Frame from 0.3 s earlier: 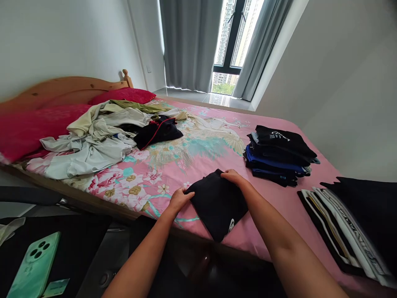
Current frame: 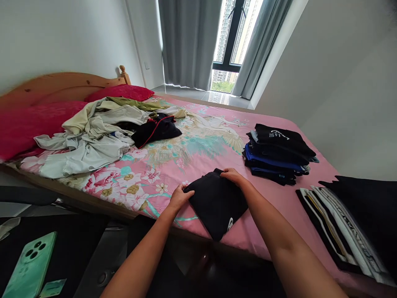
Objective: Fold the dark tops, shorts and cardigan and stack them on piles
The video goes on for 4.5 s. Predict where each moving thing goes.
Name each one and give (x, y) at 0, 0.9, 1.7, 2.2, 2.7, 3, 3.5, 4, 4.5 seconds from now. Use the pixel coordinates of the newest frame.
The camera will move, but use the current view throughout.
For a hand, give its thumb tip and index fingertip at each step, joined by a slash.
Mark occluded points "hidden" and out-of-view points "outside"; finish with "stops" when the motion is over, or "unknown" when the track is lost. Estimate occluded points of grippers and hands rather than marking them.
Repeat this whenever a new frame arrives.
black shorts with white logo: (217, 203) (216, 196) (217, 193) (218, 196) (217, 198) (218, 197) (220, 207) (226, 217) (225, 215)
left hand: (194, 191)/(190, 188) (222, 211)/(222, 191) (229, 226)/(228, 202) (215, 235)/(226, 221) (213, 233)/(222, 220) (208, 227)/(221, 215) (222, 255)/(233, 241) (230, 221)/(234, 203) (212, 208)/(206, 197)
right hand: (221, 176)/(221, 176) (220, 190)/(219, 181) (236, 201)/(239, 190) (251, 233)/(251, 225) (235, 225)/(233, 221) (232, 224)/(231, 217) (238, 214)/(235, 211) (244, 216)/(239, 212) (242, 221)/(242, 215)

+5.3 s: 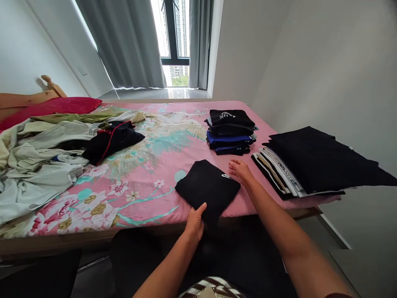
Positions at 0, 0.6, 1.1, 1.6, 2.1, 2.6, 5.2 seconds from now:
black shorts with white logo: (207, 190) (209, 190) (208, 191) (217, 195) (225, 198) (226, 208) (226, 111)
left hand: (208, 202)/(204, 196) (210, 205)/(205, 198) (195, 207)/(197, 206) (189, 187)/(196, 188) (212, 209)/(211, 199) (226, 236)/(222, 225) unknown
right hand: (230, 162)/(231, 159) (226, 197)/(215, 194) (219, 195)/(216, 193) (235, 191)/(228, 191) (262, 212)/(241, 203) (239, 217)/(234, 211) (235, 111)/(235, 112)

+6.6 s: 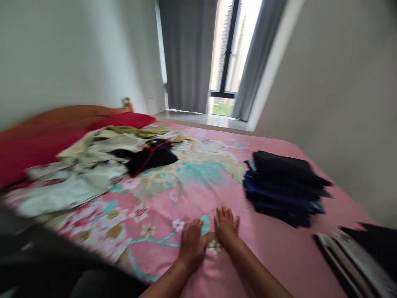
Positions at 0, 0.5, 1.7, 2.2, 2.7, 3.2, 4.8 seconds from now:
black cardigan with red trim: (151, 156) (151, 156) (157, 178) (164, 240) outside outside hidden
left hand: (203, 239)/(202, 223) (189, 237)/(189, 224) (168, 213)/(169, 220) unknown

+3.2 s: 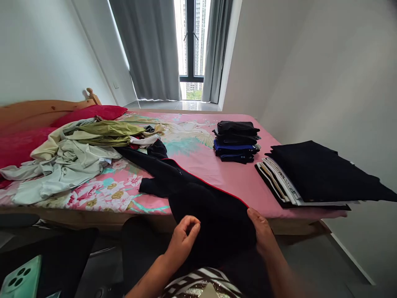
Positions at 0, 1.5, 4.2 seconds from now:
black cardigan with red trim: (208, 211) hidden (167, 210)

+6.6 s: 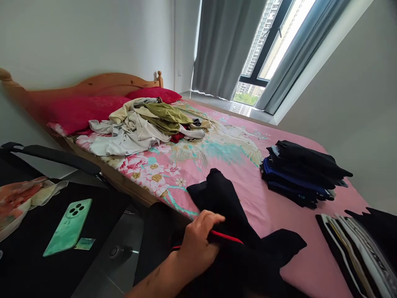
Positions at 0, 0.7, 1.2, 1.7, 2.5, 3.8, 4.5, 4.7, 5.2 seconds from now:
black cardigan with red trim: (239, 240) (237, 253) (237, 252) (215, 225) (221, 228) (217, 234) (207, 224) (210, 226) (212, 228)
left hand: (221, 245)/(231, 226) outside outside (152, 189)/(155, 188) (246, 259)/(242, 237) (222, 235)/(227, 228) (177, 194)/(167, 185) (200, 207)/(195, 197) (241, 243)/(244, 240)

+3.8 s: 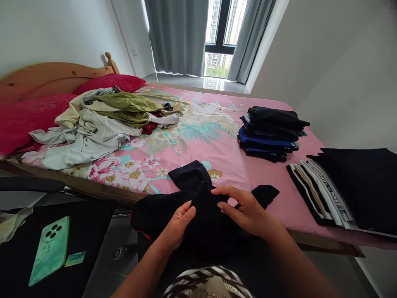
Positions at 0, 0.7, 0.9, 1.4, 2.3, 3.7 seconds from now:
left hand: (197, 210)/(204, 202) (154, 187)/(144, 181) (177, 192)/(172, 184) (216, 211)/(220, 207) (202, 238)/(209, 211) (178, 210)/(181, 209)

